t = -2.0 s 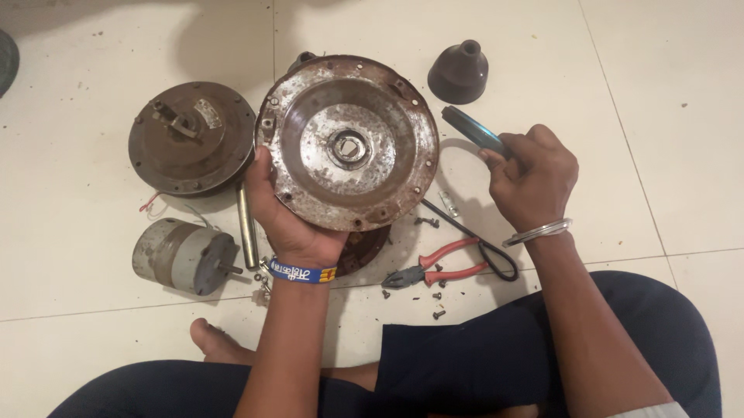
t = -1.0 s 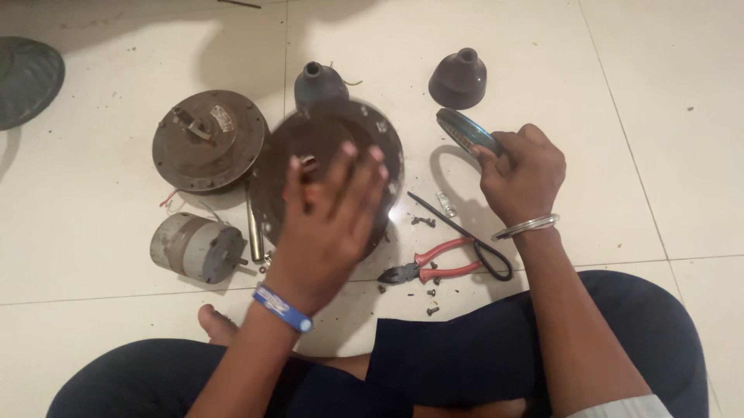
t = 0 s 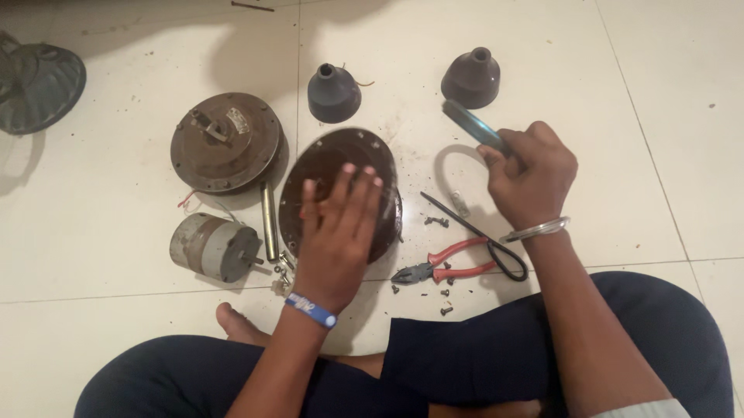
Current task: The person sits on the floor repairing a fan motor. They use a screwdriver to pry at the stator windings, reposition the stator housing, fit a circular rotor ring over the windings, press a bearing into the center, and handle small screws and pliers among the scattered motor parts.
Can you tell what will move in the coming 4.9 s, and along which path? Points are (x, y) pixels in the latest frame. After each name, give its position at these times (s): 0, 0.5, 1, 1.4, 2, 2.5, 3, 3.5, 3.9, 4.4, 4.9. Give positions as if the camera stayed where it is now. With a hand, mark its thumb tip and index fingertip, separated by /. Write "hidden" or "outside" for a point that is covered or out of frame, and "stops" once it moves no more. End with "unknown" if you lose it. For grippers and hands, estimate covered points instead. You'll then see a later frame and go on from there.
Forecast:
round rusty metal cover plate: (339, 192) (137, 175) (21, 244) (72, 306) (97, 311) (102, 311) (115, 306) stops
silver-blue rotor ring: (477, 128) (323, 189) (308, 199) (310, 198) (315, 204) (317, 206) (317, 206) (323, 205) stops
stator housing with copper windings: (378, 230) (378, 230) (378, 230) (378, 230) (378, 230) (378, 230) (378, 230) (299, 208) (299, 204) (299, 199) (303, 209)
left hand: (355, 219)/(375, 177) (136, 197)/(84, 139) outside (54, 335)/(35, 325) (93, 337)/(67, 328) (56, 320)/(49, 346) (82, 332)/(69, 347) unknown
right hand: (487, 153)/(496, 139) (340, 221)/(338, 221) (334, 231)/(319, 223) (332, 236)/(318, 222) (338, 243)/(327, 234) (333, 255)/(327, 245) (343, 235)/(339, 228) (365, 205)/(373, 187) (359, 212)/(369, 194) (354, 213)/(367, 192) (357, 214)/(382, 201)

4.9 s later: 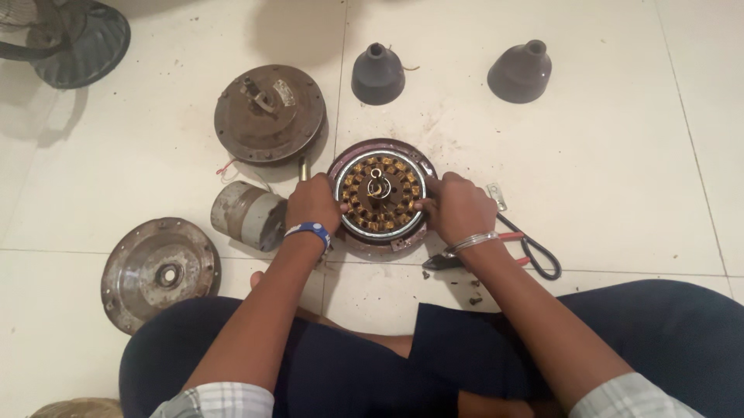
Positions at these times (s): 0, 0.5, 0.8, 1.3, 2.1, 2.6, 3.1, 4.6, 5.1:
silver-blue rotor ring: (380, 195) (382, 193) (380, 190) (380, 181) (377, 185) (371, 184) (371, 184) (373, 184) (367, 185)
stator housing with copper windings: (381, 195) (382, 194) (380, 191) (381, 179) (376, 182) (371, 182) (368, 184) stops
left hand: (347, 206)/(328, 192) (373, 241)/(335, 171) (379, 244)/(337, 162) (379, 237)/(338, 154) (376, 237)/(339, 159) (376, 234)/(336, 161) (373, 235)/(336, 158) stops
right hand: (413, 205)/(437, 194) (409, 228)/(423, 171) (408, 225)/(421, 168) (410, 213)/(425, 161) (387, 190)/(384, 148) (363, 163)/(366, 154) (362, 169)/(371, 164) (379, 170)/(365, 162) (357, 164)/(372, 158)

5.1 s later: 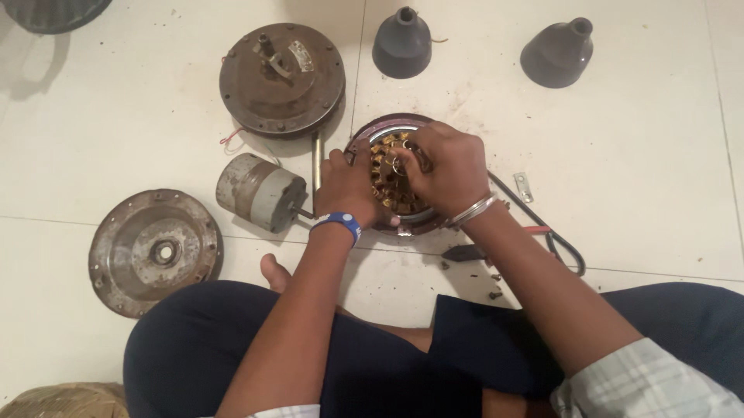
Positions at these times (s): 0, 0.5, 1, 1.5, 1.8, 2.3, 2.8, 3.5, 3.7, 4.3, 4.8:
silver-blue rotor ring: (398, 174) (407, 172) (410, 172) (411, 174) (412, 175) (415, 175) (419, 181) (420, 178) (423, 177) stops
stator housing with copper windings: (399, 174) (407, 175) (410, 173) (410, 175) (412, 176) (415, 176) (420, 182) (421, 179) stops
left hand: (397, 226)/(363, 140) (374, 190)/(355, 152) (387, 181)/(370, 169) (371, 170)/(355, 164) (367, 161)/(359, 161) (366, 165)/(358, 161) (392, 233)/(389, 146) (423, 240)/(418, 124) (425, 238)/(418, 126) (428, 226)/(415, 130) (427, 229)/(408, 126)
right hand: (395, 152)/(411, 147) (462, 158)/(469, 145) (449, 187)/(456, 175) (450, 179)/(461, 171) (451, 177)/(463, 177) (454, 175)/(469, 175) (500, 178)/(512, 166) (487, 181)/(500, 161) (459, 208)/(466, 187) (464, 204)/(468, 171) (558, 227)/(562, 212)

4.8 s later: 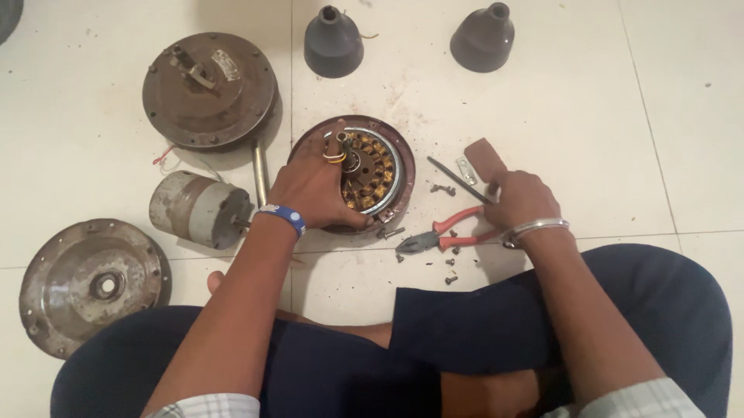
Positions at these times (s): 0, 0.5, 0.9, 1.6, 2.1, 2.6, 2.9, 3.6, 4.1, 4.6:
black loop-handled screwdriver: (482, 200) (497, 190) (497, 201) (480, 216) (483, 212) (466, 214) (474, 213) (454, 186) (450, 180) (446, 177)
left hand: (363, 225)/(333, 127) (365, 225)/(336, 118) (367, 225)/(337, 118) (366, 230)/(342, 118) (367, 224)/(339, 115) (364, 222)/(340, 114) (365, 224)/(342, 113) (363, 224)/(344, 117) stops
right hand: (489, 207)/(493, 193) (514, 204)/(512, 202) (512, 215)/(492, 191) (475, 225)/(468, 203) (489, 225)/(479, 203) (487, 228)/(473, 214) (494, 227)/(485, 211) (454, 192)/(451, 179) (451, 187)/(448, 176) (441, 180)/(440, 170)

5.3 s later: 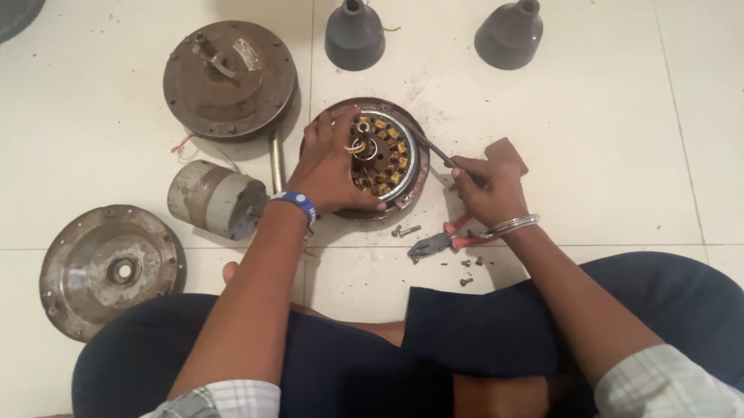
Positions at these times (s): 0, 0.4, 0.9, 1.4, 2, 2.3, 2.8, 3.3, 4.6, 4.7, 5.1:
silver-blue rotor ring: (369, 157) (368, 156) (369, 153) (372, 152) (374, 147) (380, 149) (383, 149) (381, 145) (370, 142) stops
stator housing with copper windings: (367, 159) (366, 158) (367, 155) (371, 153) (374, 150) (379, 152) (382, 149) (378, 146) (370, 146) stops
black loop-handled screwdriver: (459, 170) (471, 147) stops
left hand: (378, 209)/(355, 109) (367, 222)/(354, 106) (374, 210)/(357, 110) (381, 203)/(363, 116) (387, 194)/(355, 107) (393, 197)/(360, 108) (395, 206)/(369, 111) (393, 194)/(359, 102) (379, 204)/(293, 126) (378, 204)/(296, 129) (377, 203)/(303, 130)
right hand: (455, 173)/(455, 162) (477, 161)/(473, 153) (464, 166)/(465, 141) (420, 179)/(421, 143) (422, 174)/(418, 133) (412, 172)/(422, 135) (415, 180)/(429, 138) (402, 190)/(415, 109) (390, 192)/(387, 170) (388, 192)/(387, 170) (389, 181)/(383, 158)

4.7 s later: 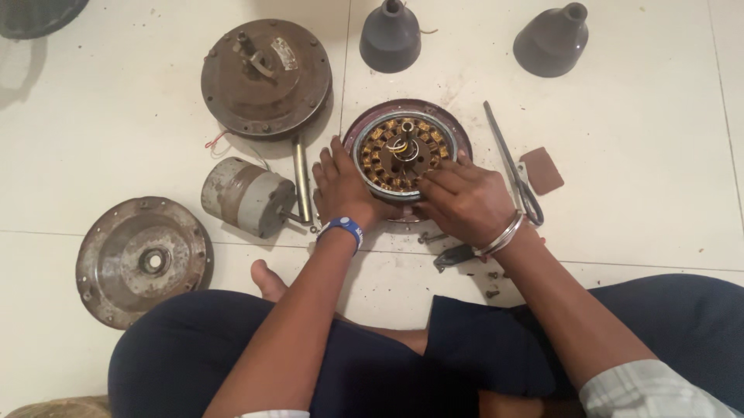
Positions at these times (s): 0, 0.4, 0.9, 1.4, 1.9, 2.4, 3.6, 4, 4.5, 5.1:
silver-blue rotor ring: (406, 154) (406, 150) (403, 146) (405, 142) (405, 150) (411, 156) (427, 179) (429, 177) (433, 176) (473, 161)
stator housing with copper windings: (407, 160) (408, 161) (407, 161) (408, 160) (409, 162) (410, 163) (431, 187) stops
left hand: (409, 216)/(331, 136) (407, 214)/(338, 137) (410, 215)/(337, 141) (410, 212)/(337, 137) (403, 214)/(336, 134) (349, 157)/(350, 141) (372, 144)/(370, 168) (372, 139)/(371, 165) (392, 129)/(385, 150) (418, 96)/(421, 137)
right hand: (422, 206)/(423, 184) (425, 196)/(422, 173) (421, 182)/(420, 165) (418, 186)/(449, 144) (438, 158)/(435, 164) (454, 160)/(444, 152) (464, 159)/(454, 130) (459, 153)/(448, 126) (462, 148)/(454, 125) (527, 128)/(514, 96)

